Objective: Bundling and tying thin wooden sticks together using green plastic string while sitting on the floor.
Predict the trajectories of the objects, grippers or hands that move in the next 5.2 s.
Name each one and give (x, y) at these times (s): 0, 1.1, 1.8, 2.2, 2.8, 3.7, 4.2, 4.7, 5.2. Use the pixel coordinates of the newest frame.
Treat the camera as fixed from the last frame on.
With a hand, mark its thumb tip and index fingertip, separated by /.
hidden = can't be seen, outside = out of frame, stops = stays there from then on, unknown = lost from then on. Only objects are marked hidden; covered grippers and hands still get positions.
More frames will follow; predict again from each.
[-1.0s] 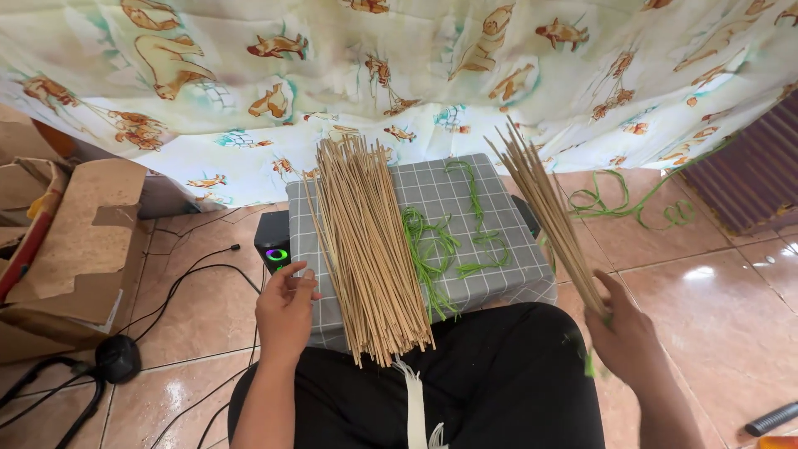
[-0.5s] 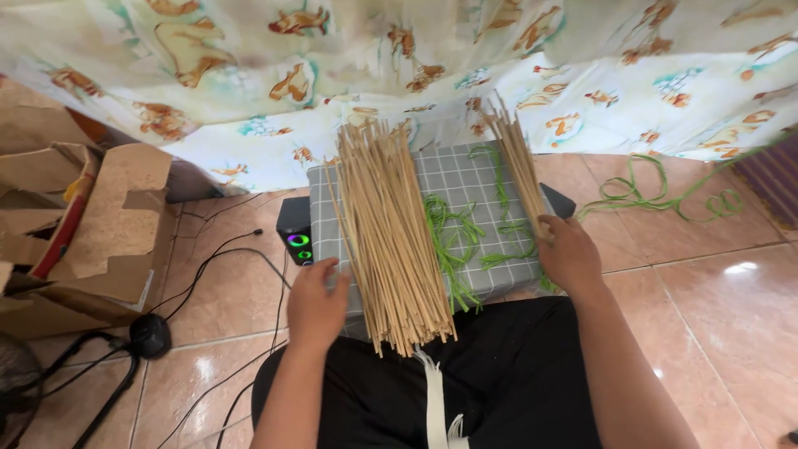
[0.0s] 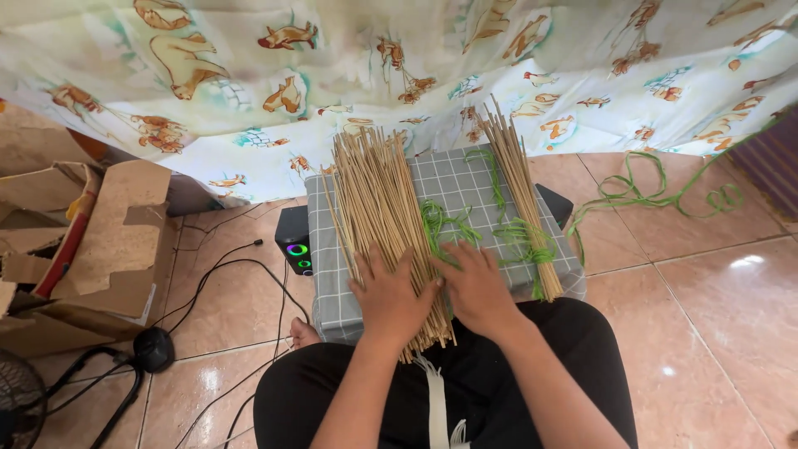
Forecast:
untied handful of thin wooden sticks: hidden hidden (419, 245) (420, 245) (428, 242) (380, 146) (505, 153) (473, 142) (454, 189)
tangle of green plastic strings: (451, 233) (481, 233) stops
left hand: (435, 281)/(409, 251) (413, 284)/(410, 262) (414, 287)/(411, 271) (408, 285)/(413, 267) (409, 288)/(414, 274) (451, 217)/(451, 221) (479, 223)/(475, 220) (484, 228)/(480, 229) (418, 271)/(401, 251)
right hand: (456, 279)/(437, 258) (421, 303)/(437, 274) (431, 304)/(445, 268) (442, 305)/(450, 269) (450, 311)/(449, 269) (428, 308)/(446, 249) (429, 282)/(452, 225) (426, 260)/(431, 242) (452, 300)/(451, 296)

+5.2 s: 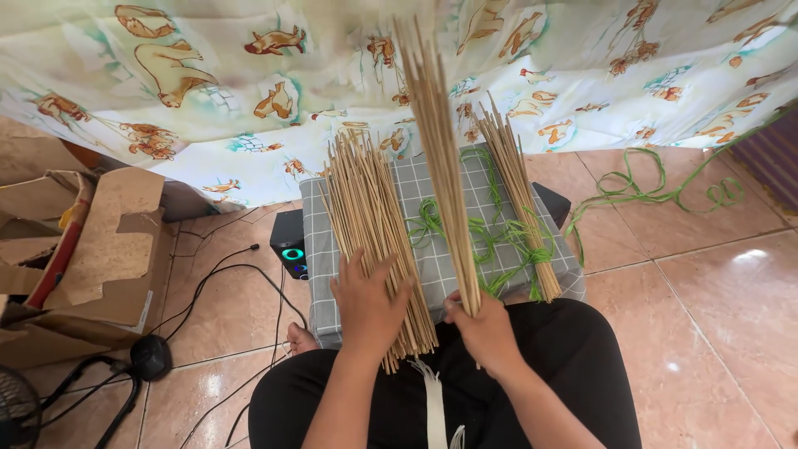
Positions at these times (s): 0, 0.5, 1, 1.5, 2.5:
untied handful of thin wooden sticks: (449, 193) (413, 207) (451, 194) (426, 165) (448, 160)
left hand: (414, 279)/(396, 258) (407, 298)/(403, 276) (416, 281)/(410, 268) (478, 234)/(468, 235) (401, 248)/(381, 229)
right hand: (450, 306)/(449, 302) (434, 316)/(433, 316) (489, 325)/(501, 345) (421, 303)/(420, 310) (450, 284)/(449, 278)

